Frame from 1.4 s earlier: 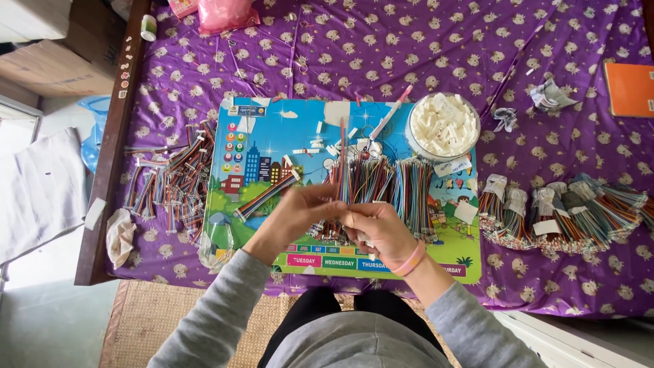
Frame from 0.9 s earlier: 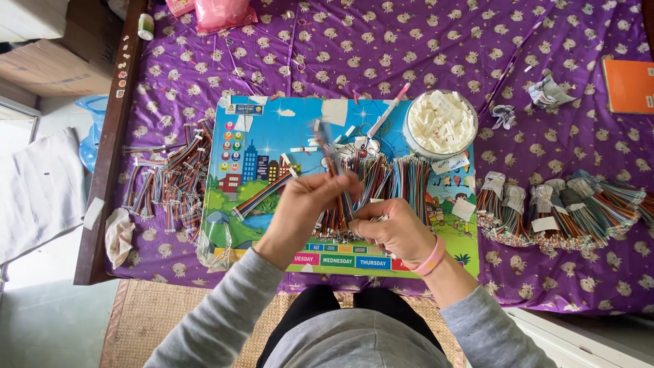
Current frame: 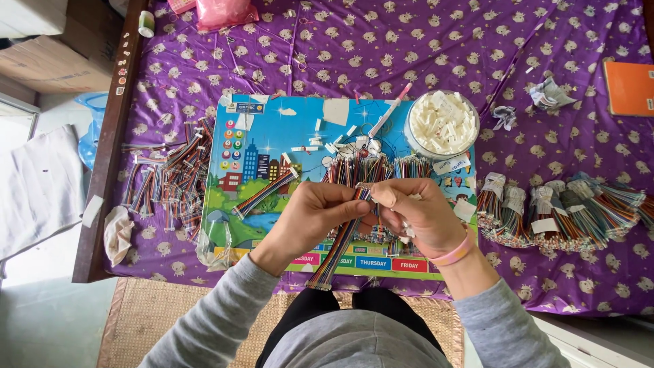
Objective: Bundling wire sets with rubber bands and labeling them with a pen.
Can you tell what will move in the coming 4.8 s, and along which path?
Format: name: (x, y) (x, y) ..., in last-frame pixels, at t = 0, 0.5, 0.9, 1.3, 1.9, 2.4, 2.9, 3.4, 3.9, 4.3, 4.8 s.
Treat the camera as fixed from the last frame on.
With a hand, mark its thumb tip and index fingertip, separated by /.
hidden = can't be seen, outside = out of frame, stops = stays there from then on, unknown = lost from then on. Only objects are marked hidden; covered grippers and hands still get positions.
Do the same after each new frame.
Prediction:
multicolored wire set: (341, 239) (340, 237) (337, 234) (339, 241) (335, 233) (338, 240) (334, 232) (328, 226) (322, 228) stops
handful of white plastic connectors: (407, 229) (402, 229) (400, 230) (400, 231) (395, 231) (394, 224) (396, 232) (405, 232) (417, 237) (418, 238) (413, 234)
left hand: (376, 205)/(372, 221) (366, 206)/(364, 220) (361, 206)/(360, 220) (366, 211)/(366, 225) (362, 207)/(365, 213) (370, 219)/(374, 223) (362, 208)/(365, 215) (362, 213)/(366, 216) (361, 228)/(364, 227) (361, 229)/(364, 230) (360, 222)/(361, 230)
right hand: (379, 190)/(365, 193) (375, 194)/(367, 187) (377, 191)/(369, 193) (375, 194)/(368, 203) (372, 188)/(361, 199) (383, 199)/(367, 193) (375, 206)/(354, 200) (377, 209)/(363, 200) (385, 217)/(373, 208) (383, 219)/(373, 211) (376, 218)/(371, 215)

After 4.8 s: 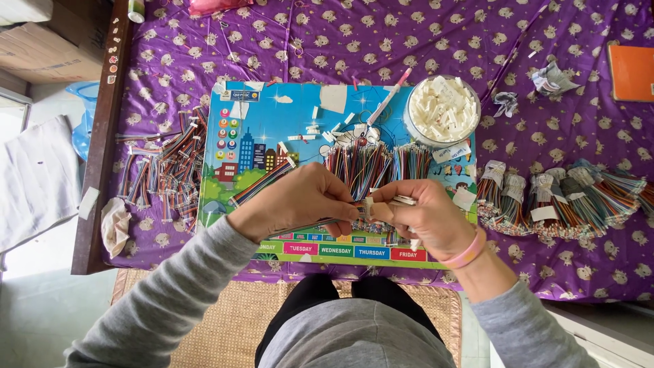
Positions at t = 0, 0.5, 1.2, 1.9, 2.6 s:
multicolored wire set: (319, 219) (323, 215) (334, 202) (258, 164) (258, 164)
handful of white plastic connectors: (412, 223) (408, 225) (402, 220) (417, 202) (370, 244)
left hand: (358, 212)/(358, 220) (360, 216)/(364, 227) (357, 202)/(352, 217) (313, 193)/(303, 197) (343, 206)/(349, 216)
right hand: (374, 207)/(369, 204) (371, 213)/(367, 210) (375, 203)/(368, 195) (406, 165)/(389, 177) (340, 217)/(341, 223)

